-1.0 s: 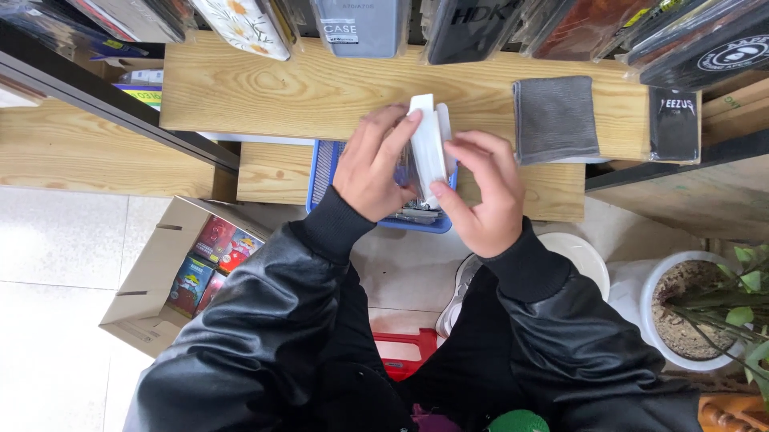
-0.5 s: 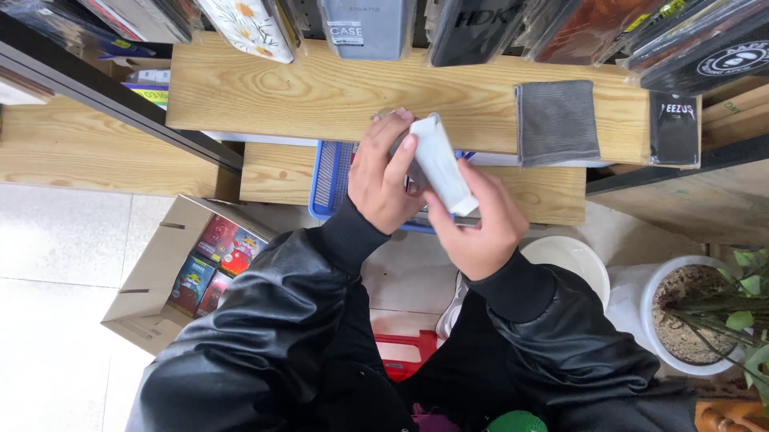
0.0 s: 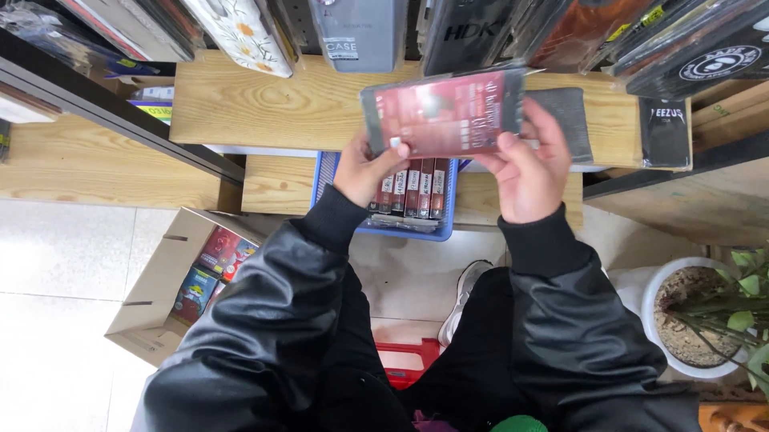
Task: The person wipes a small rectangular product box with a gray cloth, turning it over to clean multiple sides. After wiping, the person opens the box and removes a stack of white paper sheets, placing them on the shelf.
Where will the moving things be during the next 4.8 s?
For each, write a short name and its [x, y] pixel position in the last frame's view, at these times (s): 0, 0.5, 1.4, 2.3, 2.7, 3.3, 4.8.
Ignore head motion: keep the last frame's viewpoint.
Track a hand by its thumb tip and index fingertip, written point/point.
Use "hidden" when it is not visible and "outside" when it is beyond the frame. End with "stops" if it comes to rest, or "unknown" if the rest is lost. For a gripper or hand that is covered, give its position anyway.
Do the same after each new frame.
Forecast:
dark red product box: [442, 114] [417, 138] [347, 130] [321, 110] [329, 107] [321, 107] [322, 114]
stack of white paper sheets: hidden hidden [519, 110] [504, 117] [497, 123] [472, 138] [438, 107]
left hand: [410, 146]/[398, 127] [406, 154]/[382, 133] [294, 101]/[315, 102] [308, 133]/[248, 118] [334, 152]/[302, 108] [354, 135]/[306, 101] [433, 127]/[426, 102]
right hand: [499, 131]/[523, 100] [473, 131]/[449, 129] [564, 99]/[560, 95] [544, 107]/[543, 108] [535, 108]/[534, 110] [503, 119]/[506, 117] [432, 129]/[446, 115]

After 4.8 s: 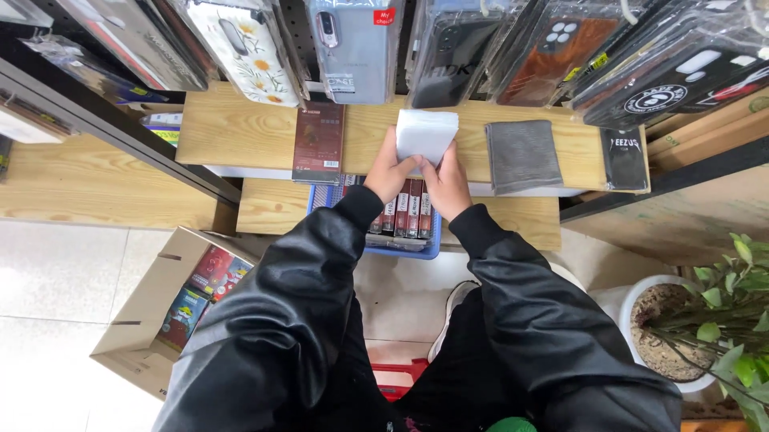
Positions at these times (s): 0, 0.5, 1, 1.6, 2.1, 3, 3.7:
stack of white paper sheets: [425, 137] [425, 139] [426, 141] [419, 154] [414, 147] [415, 145] [421, 146]
left hand: [421, 154]/[415, 132] [421, 152]/[416, 135] [420, 154]/[416, 139] [419, 162]/[404, 158] [410, 166]/[399, 151] [408, 164]/[392, 148] [404, 158]/[385, 142]
right hand: [420, 155]/[433, 143] [419, 156]/[435, 144] [420, 159]/[438, 145] [421, 172]/[428, 164] [423, 156]/[432, 146] [414, 162]/[438, 152] [434, 166]/[442, 165]

